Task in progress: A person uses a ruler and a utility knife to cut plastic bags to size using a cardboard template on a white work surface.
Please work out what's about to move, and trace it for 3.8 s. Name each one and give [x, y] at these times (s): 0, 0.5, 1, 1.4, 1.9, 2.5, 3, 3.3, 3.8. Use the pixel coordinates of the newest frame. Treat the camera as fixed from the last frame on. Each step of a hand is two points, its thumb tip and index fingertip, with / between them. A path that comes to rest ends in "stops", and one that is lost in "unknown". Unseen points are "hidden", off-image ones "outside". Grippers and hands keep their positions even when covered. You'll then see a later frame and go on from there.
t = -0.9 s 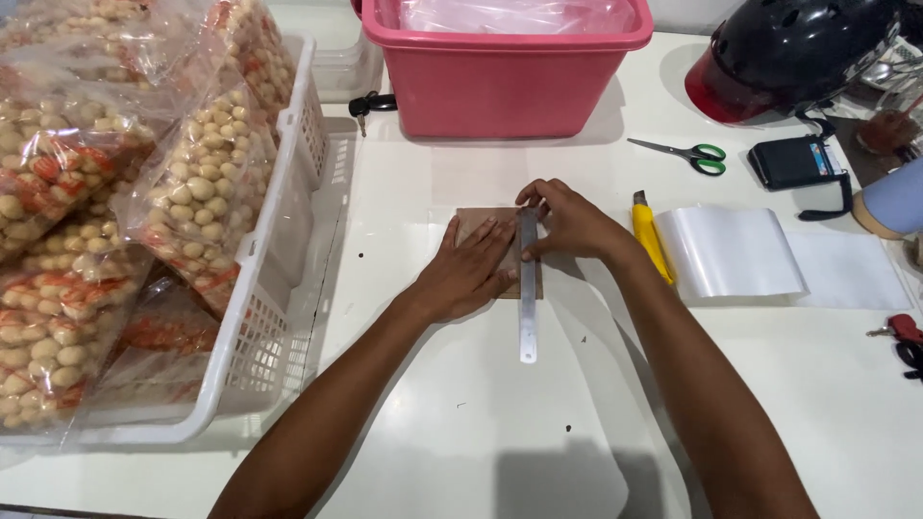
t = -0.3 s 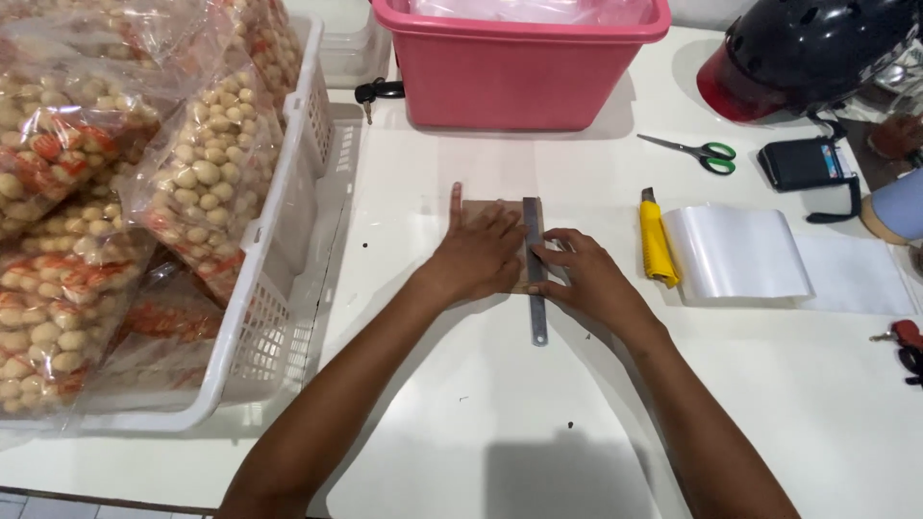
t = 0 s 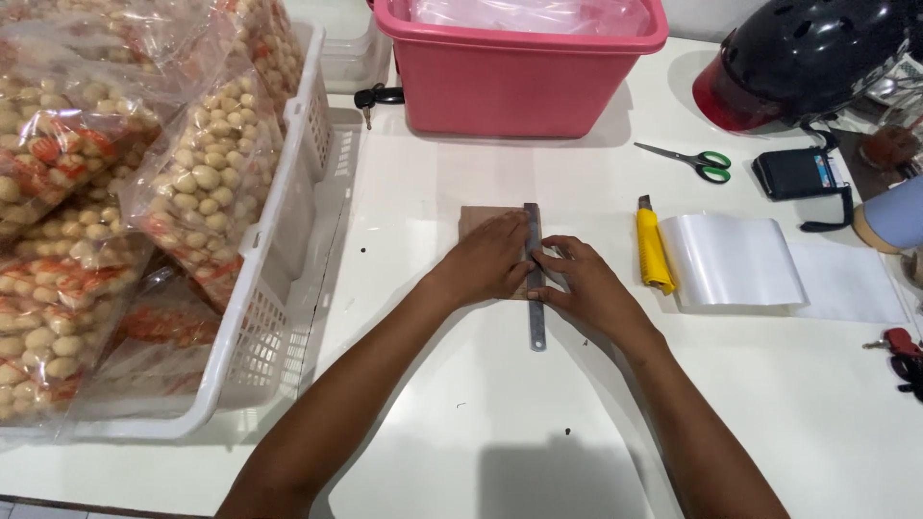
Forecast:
yellow utility knife: [653, 245] [655, 243] [603, 227] [599, 241] [603, 234] [565, 245] [560, 246] stops
left hand: [531, 267]/[529, 227] [532, 277]/[527, 232] [534, 282]/[533, 228] [537, 288]/[532, 235] [535, 287]/[534, 229] [537, 292]/[534, 230] stops
right hand: [531, 296]/[530, 254] [624, 249]/[636, 225] [594, 263]/[575, 227] [598, 273]/[579, 237] [597, 269]/[584, 228] [567, 255]/[563, 222] [562, 256]/[558, 225] [562, 259]/[561, 232] [558, 250]/[559, 231]

